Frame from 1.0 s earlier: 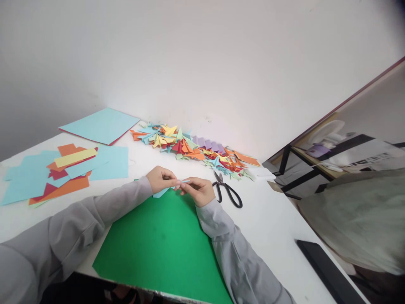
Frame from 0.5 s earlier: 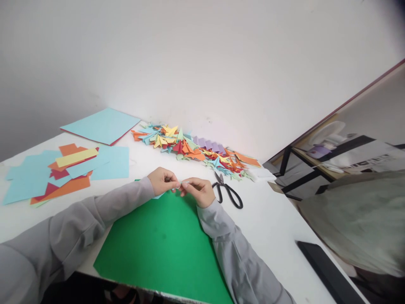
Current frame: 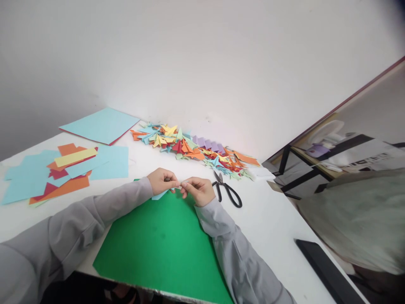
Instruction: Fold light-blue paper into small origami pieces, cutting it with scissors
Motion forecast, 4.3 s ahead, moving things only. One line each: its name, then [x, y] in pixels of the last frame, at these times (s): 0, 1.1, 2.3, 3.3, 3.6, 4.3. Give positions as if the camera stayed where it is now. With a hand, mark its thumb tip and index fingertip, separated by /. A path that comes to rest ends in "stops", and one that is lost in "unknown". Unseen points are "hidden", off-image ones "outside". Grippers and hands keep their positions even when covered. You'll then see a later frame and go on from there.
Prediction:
right hand: [181, 183]/[181, 188] [184, 181]/[182, 189] [189, 179]/[188, 187] [184, 178]/[187, 195] [185, 177]/[187, 195] [182, 180]/[182, 192]

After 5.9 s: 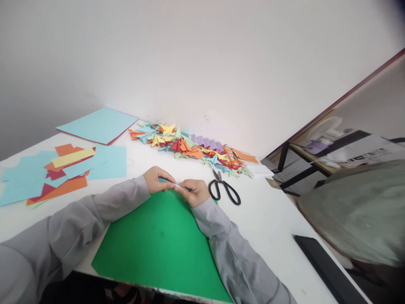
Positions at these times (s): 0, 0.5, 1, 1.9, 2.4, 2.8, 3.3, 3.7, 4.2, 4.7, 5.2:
folded light-blue origami paper: [175, 184] [175, 180] [175, 178] [180, 182] [177, 179] [173, 172] [178, 176] stops
left hand: [175, 185]/[176, 184] [175, 180]/[176, 179] [174, 177]/[175, 177] [178, 183]/[179, 178] [177, 178]/[175, 175] [173, 170]/[174, 168] [177, 183]/[177, 172] [177, 182]/[178, 177] [178, 179]/[177, 178] [179, 179]/[176, 177] [178, 179]/[174, 175]
right hand: [174, 188]/[174, 191] [177, 184]/[182, 191] [180, 181]/[179, 188] [192, 172]/[191, 179] [187, 175]/[187, 168] [178, 183]/[188, 160] [182, 177]/[182, 173] [179, 182]/[182, 176] stops

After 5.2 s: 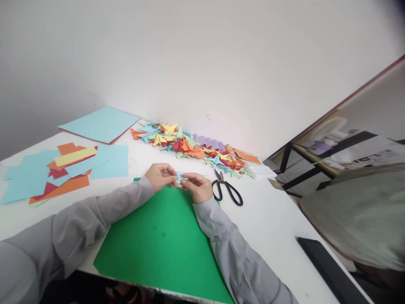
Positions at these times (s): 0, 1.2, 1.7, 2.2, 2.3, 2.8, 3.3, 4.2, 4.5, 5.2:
left hand: [180, 179]/[176, 175] [181, 180]/[173, 173] [182, 180]/[173, 173] [182, 182]/[173, 173] [182, 182]/[173, 173] [180, 179]/[174, 172] [182, 183]/[175, 173] [181, 183]/[185, 175] [183, 181]/[182, 179] [181, 181]/[180, 178]
right hand: [181, 182]/[182, 176] [180, 180]/[180, 176] [180, 181]/[181, 176] [179, 182]/[180, 177] [179, 183]/[180, 177] [181, 182]/[182, 176] [179, 182]/[180, 178] [184, 184]/[181, 179] [187, 183]/[179, 176] [187, 176]/[184, 171]

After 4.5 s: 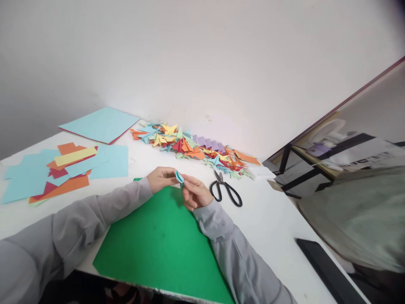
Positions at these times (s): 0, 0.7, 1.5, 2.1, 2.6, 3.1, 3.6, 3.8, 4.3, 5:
left hand: [183, 182]/[182, 180] [181, 182]/[180, 179] [182, 177]/[184, 174] [179, 171]/[181, 168] [179, 176]/[179, 173] [179, 179]/[180, 175] stops

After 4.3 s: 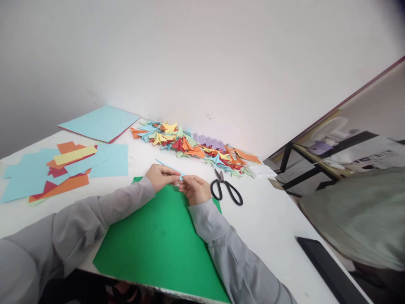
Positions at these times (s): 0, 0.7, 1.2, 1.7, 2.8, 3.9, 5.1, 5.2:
folded light-blue origami paper: [176, 171] [177, 173] [177, 173] [177, 173] [179, 176] [179, 175] [182, 164] [180, 164]
left hand: [180, 179]/[181, 175] [179, 178]/[180, 174] [178, 179]/[180, 174] [179, 179]/[181, 175] [179, 182]/[180, 177] [177, 181]/[178, 178] [186, 165]/[177, 149] [186, 167]/[177, 151]
right hand: [183, 177]/[183, 179] [182, 178]/[185, 176] [182, 178]/[185, 177] [180, 180]/[183, 176] [180, 182]/[182, 174] [179, 180]/[181, 172] [188, 170]/[185, 158] [184, 171]/[181, 160]

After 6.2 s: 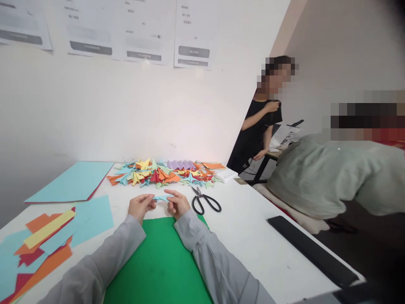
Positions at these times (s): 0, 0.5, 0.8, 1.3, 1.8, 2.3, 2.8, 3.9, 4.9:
folded light-blue origami paper: [161, 198] [162, 196] [164, 195] [164, 193] [166, 194] [165, 195] [165, 194] [163, 202] [156, 214]
left hand: [154, 195]/[154, 195] [155, 197]/[153, 196] [156, 197]/[154, 196] [156, 197]/[154, 196] [159, 199]/[158, 198] [158, 198]/[157, 199] [160, 203]/[159, 201] [154, 197]/[154, 203] [158, 202]/[158, 201]
right hand: [166, 197]/[163, 190] [172, 190]/[168, 189] [172, 191]/[170, 192] [173, 191]/[174, 194] [162, 197]/[162, 203] [161, 198]/[164, 202] [161, 201]/[163, 201] [169, 207]/[165, 206] [164, 216]/[160, 216]

